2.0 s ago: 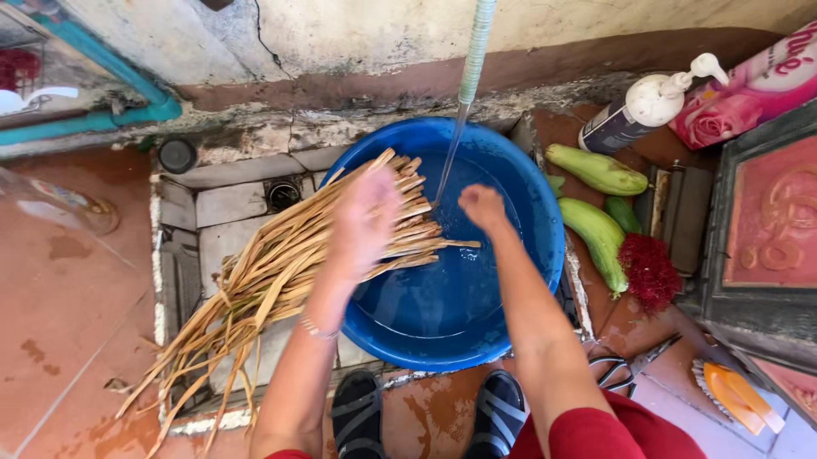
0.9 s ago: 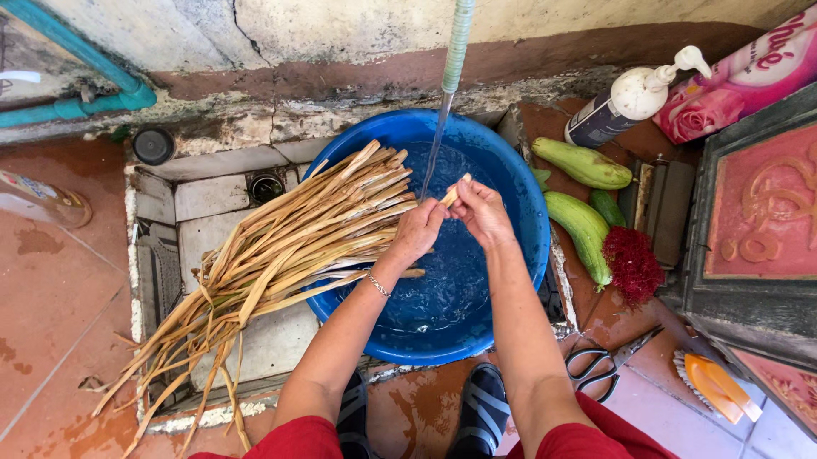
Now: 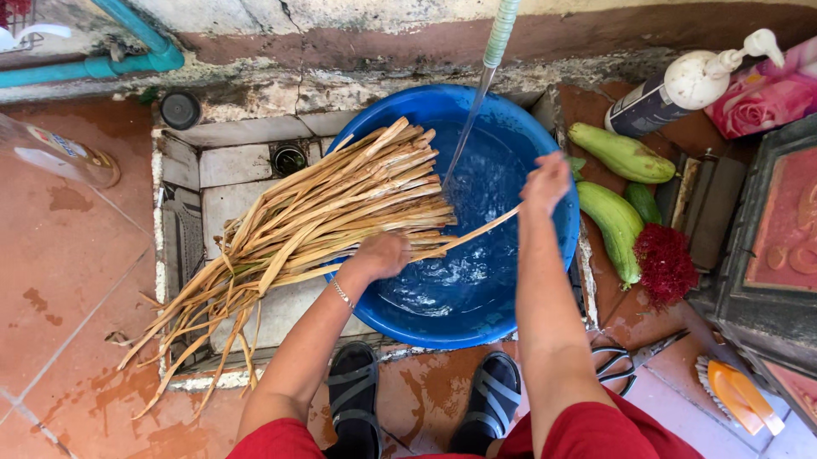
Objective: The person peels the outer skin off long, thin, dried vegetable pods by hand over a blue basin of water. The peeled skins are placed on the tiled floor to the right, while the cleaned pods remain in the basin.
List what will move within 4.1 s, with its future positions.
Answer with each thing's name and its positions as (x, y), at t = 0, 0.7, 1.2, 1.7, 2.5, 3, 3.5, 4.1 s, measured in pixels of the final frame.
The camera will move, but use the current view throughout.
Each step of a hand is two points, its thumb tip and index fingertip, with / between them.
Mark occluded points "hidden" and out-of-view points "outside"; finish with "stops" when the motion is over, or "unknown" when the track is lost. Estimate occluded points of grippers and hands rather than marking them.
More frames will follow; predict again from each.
small bunch of dried tan stalks: (440, 249) (445, 237) (454, 215) (463, 211) (473, 261) (449, 309) (455, 248) (455, 207)
left hand: (405, 251)/(406, 254) (432, 203)/(434, 206) (450, 204)/(456, 201) (465, 203)/(460, 212) (384, 255)/(379, 256) (387, 196)/(388, 191) (434, 210)/(438, 213) (445, 166)/(449, 156)
right hand: (562, 146)/(543, 157) (486, 169)/(470, 171) (480, 159)/(463, 161) (517, 144)/(502, 150) (548, 137)/(531, 151) (471, 220)/(482, 221) (465, 155)/(453, 160) (459, 121)/(455, 122)

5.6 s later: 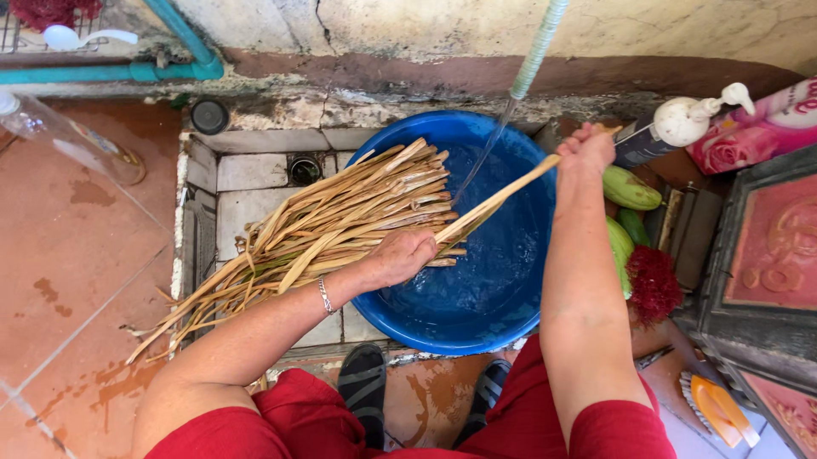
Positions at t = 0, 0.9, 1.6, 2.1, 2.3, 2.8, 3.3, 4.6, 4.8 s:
small bunch of dried tan stalks: (466, 223) (461, 233) (456, 222) (444, 225) (441, 223) (447, 211) (449, 215) (450, 248) (432, 238)
left hand: (432, 242)/(430, 252) (392, 173)/(393, 168) (468, 177)/(466, 184) (476, 170)/(468, 176) (471, 172)/(463, 181) (452, 202)/(448, 221) (391, 254)/(386, 262) (386, 191)/(386, 191) (394, 201)/(395, 201)
right hand: (598, 117)/(590, 119) (477, 164)/(475, 160) (483, 149)/(476, 147) (487, 135)/(475, 139) (489, 129)/(480, 131) (532, 122)/(524, 123) (562, 127)/(557, 129) (467, 157)/(465, 166) (472, 155)/(457, 164)

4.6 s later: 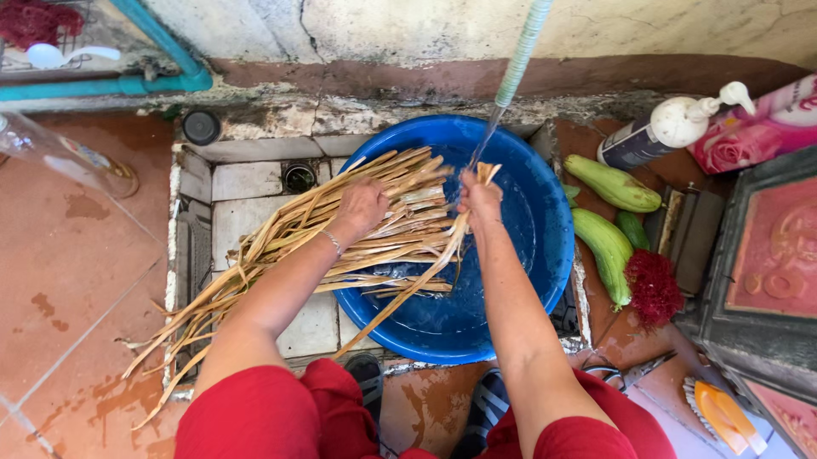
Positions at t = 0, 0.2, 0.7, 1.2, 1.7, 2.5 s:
small bunch of dried tan stalks: (447, 252) (429, 243) (427, 221) (454, 212) (453, 207) (437, 202)
left hand: (381, 196)/(381, 196) (390, 207)/(390, 206) (448, 178)/(442, 164) (479, 159)/(469, 168) (457, 189)/(447, 196) (407, 220)/(406, 232)
right hand: (462, 160)/(461, 170) (467, 158)/(453, 168) (461, 139)/(461, 131) (494, 119)/(479, 123) (511, 110)/(500, 117) (482, 119)/(477, 125)

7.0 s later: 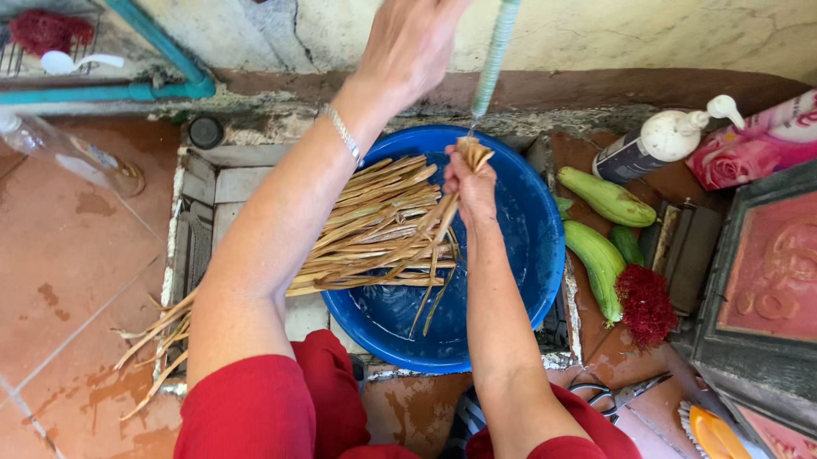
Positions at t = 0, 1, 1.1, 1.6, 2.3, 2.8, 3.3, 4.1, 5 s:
small bunch of dried tan stalks: (434, 227) (441, 246) (443, 237) (443, 229) (456, 210) (483, 214) (465, 208) (456, 207) (437, 207)
left hand: (430, 46)/(431, 46) (401, 214)/(408, 211) (405, 221)/(412, 217) (480, 160)/(473, 168) (427, 219)/(420, 227) (331, 258)/(328, 258) (352, 193)/(355, 188) (442, 182)/(437, 162) (462, 163)/(460, 184)
right hand: (453, 150)/(450, 147) (477, 172)/(468, 172) (480, 163)/(473, 164) (490, 146)/(476, 138) (570, 129)/(561, 122) (616, 124)/(597, 129) (476, 149)/(473, 141) (457, 143)/(462, 142) (489, 114)/(477, 117)

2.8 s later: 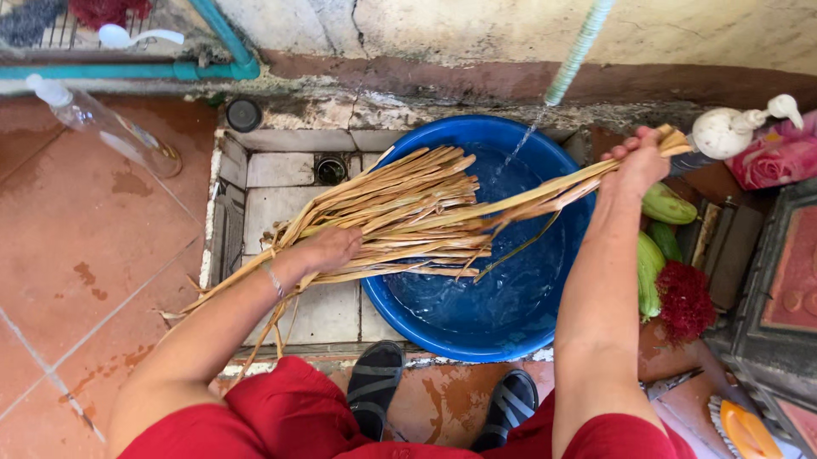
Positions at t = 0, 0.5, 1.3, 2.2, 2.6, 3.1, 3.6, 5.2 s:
small bunch of dried tan stalks: (517, 207) (485, 177) (511, 200) (509, 201) (505, 195) (490, 206) (521, 223) (593, 210)
left hand: (361, 246)/(357, 246) (380, 182)/(382, 177) (478, 173)/(472, 153) (499, 155)/(495, 176) (472, 190)/(470, 211) (442, 220)/(440, 240) (432, 250)/(432, 270) (395, 223)/(398, 199)
right hand: (655, 121)/(636, 125) (513, 141)/(509, 133) (497, 134)/(500, 134) (532, 107)/(519, 109) (537, 107)/(526, 108) (556, 102)/(544, 104) (624, 104)/(615, 103) (525, 217)/(528, 206)

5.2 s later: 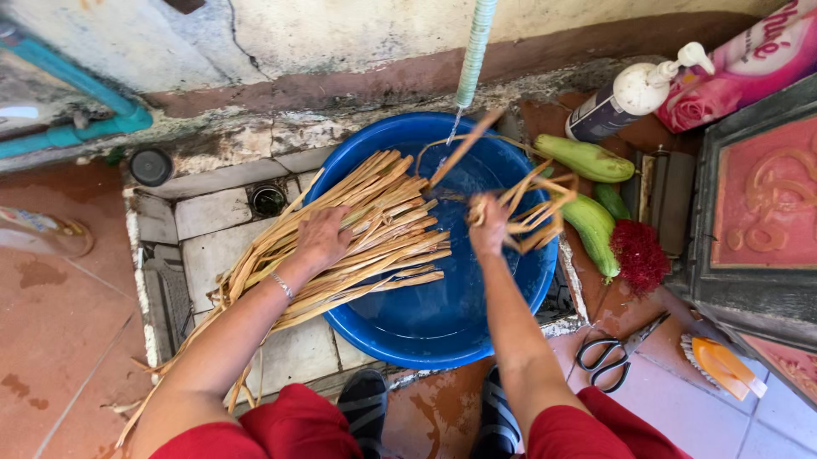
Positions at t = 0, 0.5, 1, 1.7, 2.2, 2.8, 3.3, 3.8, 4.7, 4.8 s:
small bunch of dried tan stalks: (530, 204) (457, 261) (600, 228) (621, 359) (604, 356) stops
single flat dried tan stalk: hidden hidden hidden hidden (355, 204) (366, 199) (380, 213) (381, 217) (381, 231) (380, 240)
left hand: (351, 235)/(348, 210) (349, 240)/(349, 233) (362, 228)/(358, 204) (357, 204)/(358, 192) (386, 184)/(388, 183) (444, 129)/(441, 121) (449, 131)/(446, 160) (427, 173)/(425, 196) (285, 283)/(283, 277) (288, 251)/(287, 248)
right hand: (478, 200)/(478, 189) (463, 235)/(458, 234) (654, 191)/(667, 189) outside (558, 257)/(552, 251) (443, 109)/(433, 111) (458, 93)/(441, 101) (471, 82)/(464, 88) (485, 95)/(468, 105) (454, 102)/(441, 107)

